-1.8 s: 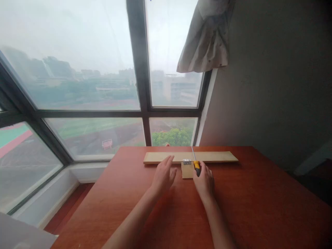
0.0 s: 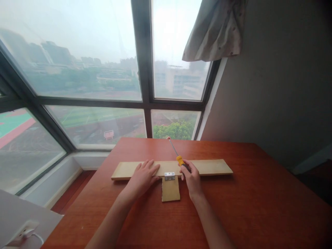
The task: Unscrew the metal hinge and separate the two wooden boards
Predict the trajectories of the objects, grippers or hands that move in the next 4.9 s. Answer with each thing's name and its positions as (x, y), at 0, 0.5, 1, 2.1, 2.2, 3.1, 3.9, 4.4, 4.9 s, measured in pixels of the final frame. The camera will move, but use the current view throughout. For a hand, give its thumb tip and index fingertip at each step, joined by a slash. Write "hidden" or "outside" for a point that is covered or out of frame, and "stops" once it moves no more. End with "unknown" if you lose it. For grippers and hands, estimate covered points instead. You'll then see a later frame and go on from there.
yellow and black screwdriver: (179, 160) (178, 161) (180, 160) (180, 161) (180, 160) (188, 164) (177, 167) (173, 168) (171, 166)
left hand: (158, 175)/(160, 167) (158, 173)/(161, 165) (158, 174)/(160, 167) (168, 181)/(162, 177) (168, 183)/(162, 178) (169, 189)/(169, 177) stops
right hand: (182, 165)/(181, 161) (180, 166)/(179, 163) (182, 165)/(181, 162) (182, 166)/(181, 163) (182, 166)/(182, 163) (195, 156)/(197, 147) (180, 160)/(181, 152) (174, 161)/(174, 152) (170, 156)/(176, 147)

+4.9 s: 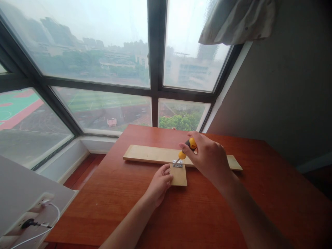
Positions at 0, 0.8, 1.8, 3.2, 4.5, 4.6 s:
right hand: (182, 145)/(187, 137) (177, 144)/(178, 131) (178, 140)/(179, 136) stops

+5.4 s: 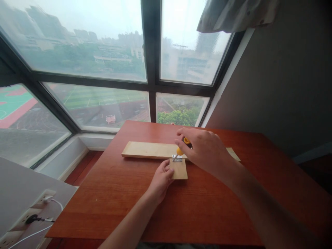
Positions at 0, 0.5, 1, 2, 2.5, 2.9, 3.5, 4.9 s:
yellow and black screwdriver: (181, 150) (181, 150) (182, 150) (183, 150) (183, 151) (183, 151) (186, 151) (192, 150)
right hand: (180, 140)/(177, 136) (180, 140)/(178, 134) (181, 138)/(179, 134) (187, 139)/(182, 133) (185, 140)/(179, 132) (185, 142)/(182, 133) (193, 143)/(186, 130) (202, 142)/(194, 133)

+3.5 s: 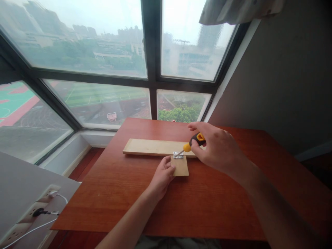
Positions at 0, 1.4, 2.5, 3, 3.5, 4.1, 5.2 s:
right hand: (195, 140)/(188, 127) (204, 139)/(196, 130) (202, 138)/(198, 129) (200, 136)/(198, 129) (198, 136)/(198, 128) (196, 132)/(195, 127) (198, 133)/(194, 125)

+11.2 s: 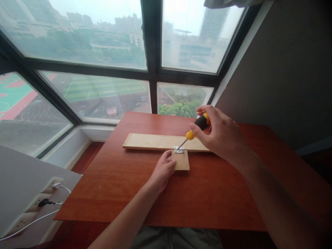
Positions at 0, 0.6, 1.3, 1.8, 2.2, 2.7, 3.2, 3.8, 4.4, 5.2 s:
yellow and black screwdriver: (191, 135) (191, 135) (191, 134) (194, 134) (200, 129) (198, 147) (200, 152) (198, 144) (223, 165) (215, 145)
right hand: (195, 126)/(197, 113) (199, 127)/(196, 112) (197, 127)/(197, 111) (207, 128)/(200, 119) (217, 117)/(214, 111) (177, 144)/(183, 145) (178, 150)/(179, 150) (183, 147)/(179, 149) (204, 161)/(201, 162) (204, 130)/(207, 129)

